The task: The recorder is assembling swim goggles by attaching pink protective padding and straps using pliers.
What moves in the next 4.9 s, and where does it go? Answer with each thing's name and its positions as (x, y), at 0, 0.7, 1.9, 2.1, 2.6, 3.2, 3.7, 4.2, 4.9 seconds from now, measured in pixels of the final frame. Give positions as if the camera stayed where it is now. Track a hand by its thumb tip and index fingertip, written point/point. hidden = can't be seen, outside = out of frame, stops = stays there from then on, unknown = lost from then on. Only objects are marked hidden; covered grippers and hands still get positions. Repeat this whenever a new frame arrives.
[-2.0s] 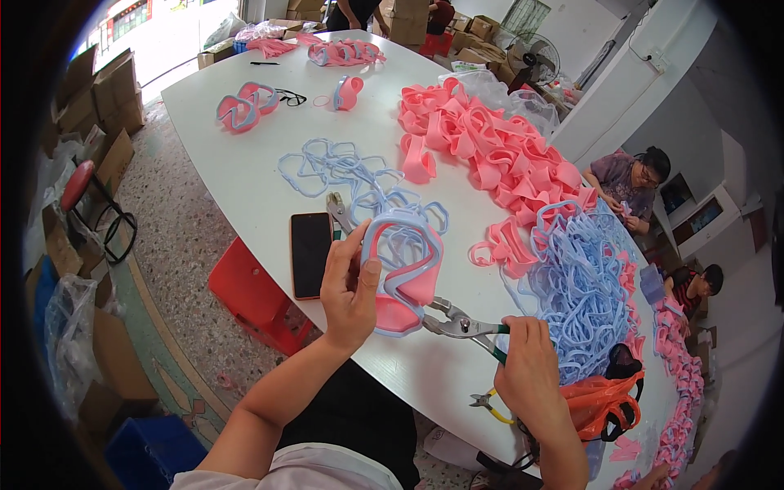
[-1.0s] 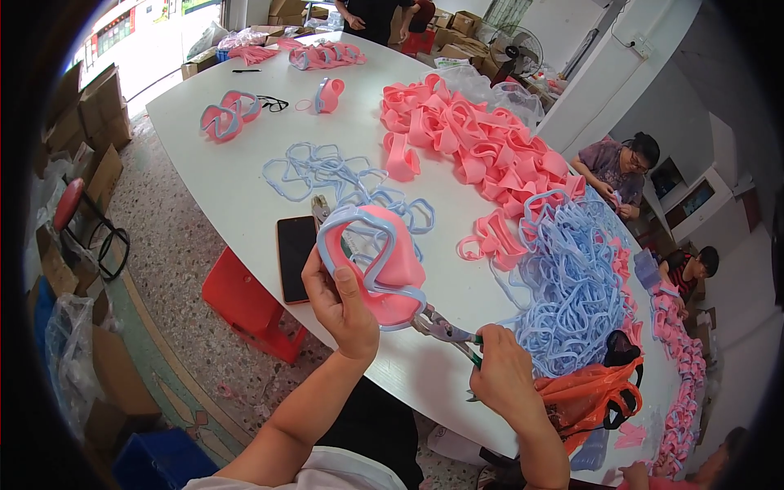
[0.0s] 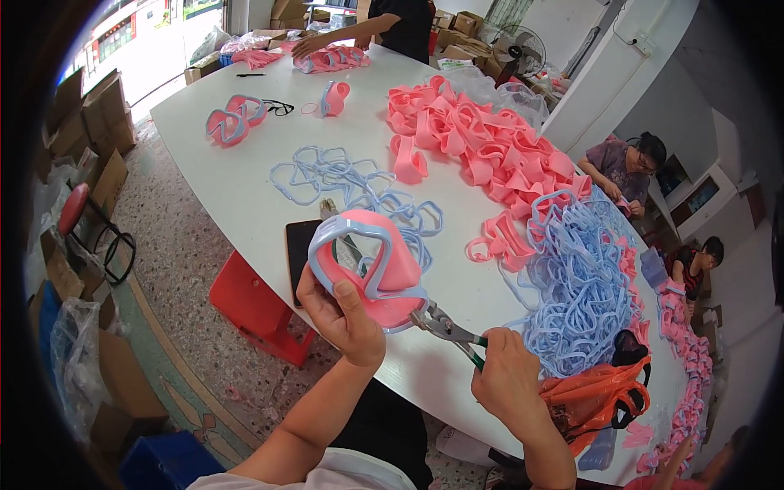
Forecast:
pink and blue swim goggles: (369, 268) (403, 291) (442, 299) (443, 298) (443, 307) (400, 288) (372, 273) (390, 277) (408, 281)
green-handled slip-joint pliers: (456, 333) (460, 347) (465, 349) (465, 349) (462, 350) (459, 351) (476, 319) (470, 313) (470, 309)
left hand: (338, 283)/(316, 253) (368, 265)/(377, 241) (418, 298)/(409, 268) (423, 306)/(411, 276) (432, 314)/(412, 263) (387, 292)/(355, 241) (368, 291)/(323, 240) (388, 313)/(349, 263) (399, 318)/(372, 273)
right hand: (486, 363)/(488, 337) (454, 352)/(474, 336) (438, 328)/(452, 319) (433, 324)/(446, 319) (439, 320)/(456, 306) (470, 371)/(481, 348) (503, 347)/(502, 330) (527, 314)/(522, 280) (519, 294)/(526, 284)

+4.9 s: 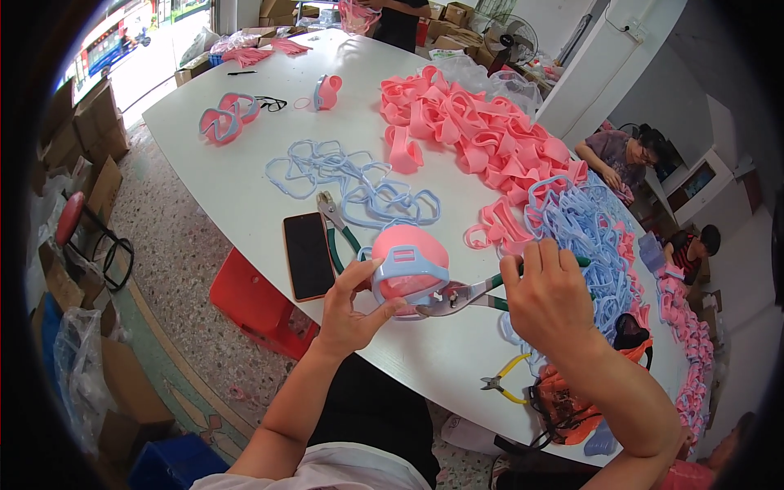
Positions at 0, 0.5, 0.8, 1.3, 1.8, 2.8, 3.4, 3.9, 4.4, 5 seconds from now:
pink and blue swim goggles: (409, 268) (391, 262) (392, 260) (404, 266) (398, 265) (390, 265) (408, 270) (382, 256) (387, 259) (387, 262)
green-handled slip-joint pliers: (473, 294) (466, 288) (470, 289) (476, 297) (481, 290) (490, 287) (478, 295) (481, 301) (480, 306) (478, 311)
left hand: (402, 306)/(374, 262) (393, 285)/(352, 234) (392, 281)/(350, 230) (403, 296)/(363, 244) (402, 292)/(360, 245) (389, 276)/(350, 233) (409, 295)/(371, 238) (376, 261)/(337, 230) (382, 265)/(339, 229) (381, 269)/(340, 227)
right hand: (521, 277)/(527, 267) (519, 293)/(517, 277) (522, 303)/(516, 268) (528, 293)/(530, 286) (526, 308)/(524, 271) (535, 309)/(532, 278) (533, 290)/(532, 281) (531, 324)/(523, 292) (529, 323)/(521, 296) (526, 329)/(518, 305)

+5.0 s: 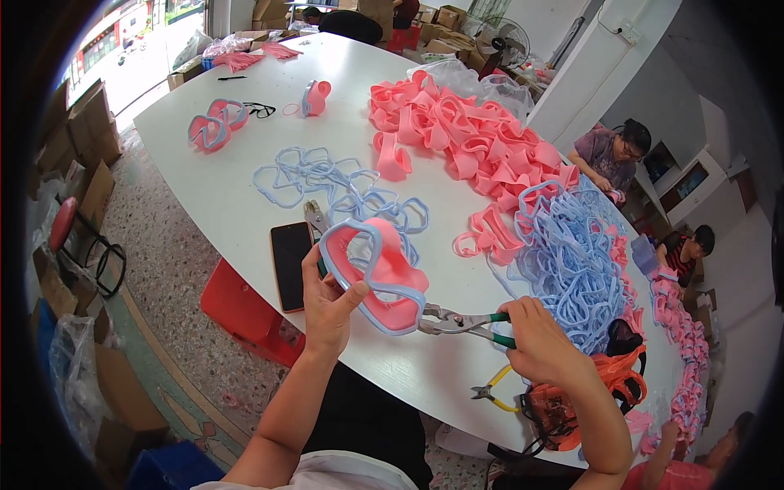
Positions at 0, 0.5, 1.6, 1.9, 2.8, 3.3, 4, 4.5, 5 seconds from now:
pink and blue swim goggles: (375, 274) (378, 277) (382, 281) (387, 279) (364, 262) (386, 259) (401, 266) (417, 290) (418, 292)
green-handled slip-joint pliers: (468, 322) (466, 326) (475, 331) (476, 332) (489, 306) (450, 319) (508, 295) (494, 313) (487, 302)
left hand: (368, 282)/(328, 239) (376, 289)/(331, 243) (377, 289)/(335, 244) (384, 291)/(338, 243) (352, 271)/(330, 261) (383, 282)/(342, 276) (390, 273)/(356, 254) (409, 299)/(384, 264) (407, 301)/(385, 267)
right hand: (517, 340)/(509, 316) (514, 341)/(513, 326) (522, 347)/(517, 323) (522, 347)/(522, 331) (513, 345)/(514, 315) (459, 360)/(455, 340) (534, 321)/(542, 288) (537, 313)/(538, 307) (520, 330)/(518, 308)

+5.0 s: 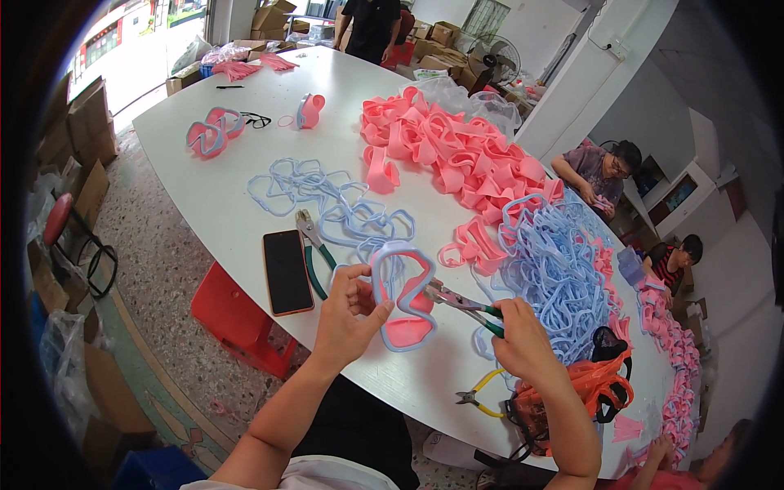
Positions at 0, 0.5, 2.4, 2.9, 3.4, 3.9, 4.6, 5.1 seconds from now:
pink and blue swim goggles: (402, 295) (359, 274) (431, 281) (431, 294) (447, 301) (488, 314) (631, 378) hidden
green-handled slip-joint pliers: (468, 306) (447, 327) (432, 350) stops
left hand: (391, 304)/(371, 272) (347, 274)/(335, 244) (426, 323)/(427, 305) (425, 329)/(429, 329) (399, 258)/(387, 235) (405, 286)/(413, 265) (366, 337)/(374, 325) (376, 341)/(384, 325)
right hand: (501, 334)/(499, 313) (466, 350)/(479, 338) (465, 320)/(472, 305) (464, 341)/(476, 323) (492, 339)/(491, 321) (524, 337)/(529, 324) (619, 389)/(626, 388) (583, 304)/(588, 291)

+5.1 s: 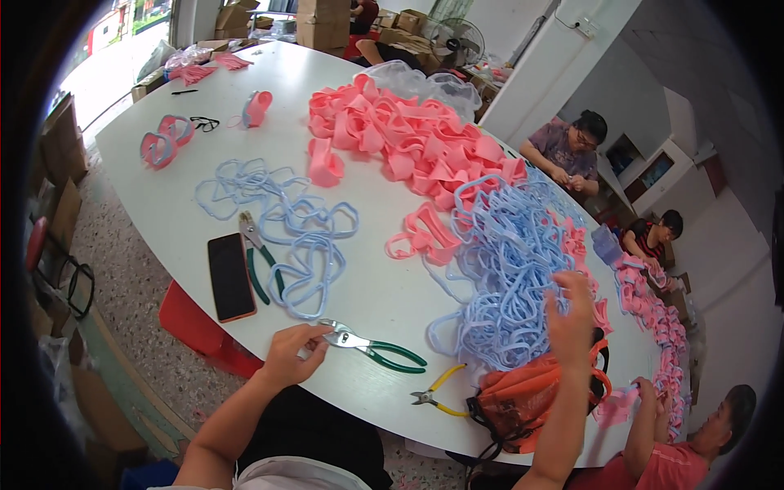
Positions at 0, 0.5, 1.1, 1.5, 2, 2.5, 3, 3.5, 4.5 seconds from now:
pink silicone goggle padding: (430, 234) (424, 232) (350, 363) (338, 367) (332, 348) (327, 355) (359, 348) (361, 341) (348, 340)
light blue goggle frame: (309, 282) (309, 282) (309, 282) (310, 286) (361, 284) (342, 397) (377, 363) (378, 345) (347, 338)
left hand: (320, 344)/(325, 328) (329, 348)/(334, 333) (297, 349)/(328, 319) (312, 361)/(305, 358) (287, 324)/(299, 308) (329, 314)/(337, 308) (344, 332)/(355, 311) (325, 346)/(333, 319) (310, 329)/(311, 320)
right hand: (546, 294)/(551, 279) (444, 244)/(444, 238) (392, 350)/(384, 343) (332, 296)/(346, 299) (389, 283)/(381, 290) (372, 382)/(358, 359) (393, 332)/(393, 321) (402, 319)/(409, 309) (386, 322)/(382, 308)

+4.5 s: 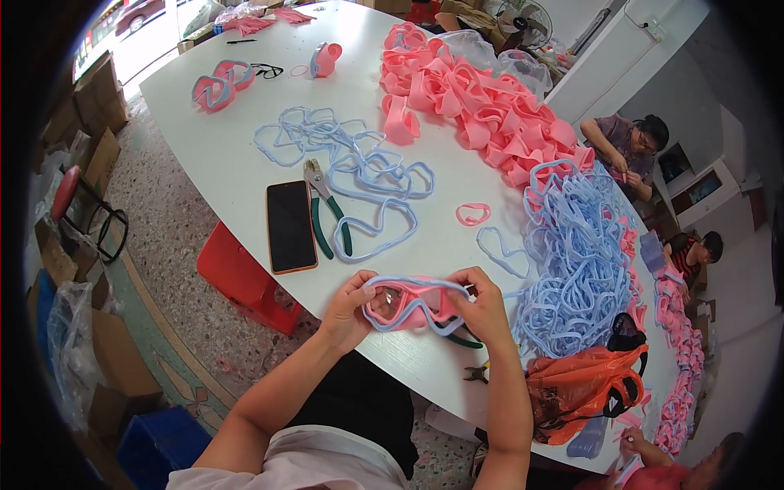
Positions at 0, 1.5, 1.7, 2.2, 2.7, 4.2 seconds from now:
pink silicone goggle padding: (413, 305) (420, 320) (424, 316) (437, 323) (430, 316) (445, 324)
light blue goggle frame: (416, 303) (423, 318) (428, 315) (441, 322) (434, 315) (445, 320)
left hand: (377, 289)/(378, 280) (388, 294)/(395, 284) (386, 288)/(391, 277) (389, 290)/(395, 278) (386, 285)/(392, 273) (402, 289)/(412, 277)
right hand: (453, 291)/(452, 276) (452, 315)/(457, 301) (466, 315)/(464, 296) (482, 344)/(466, 310) (475, 339)/(475, 311) (415, 357)/(429, 311)

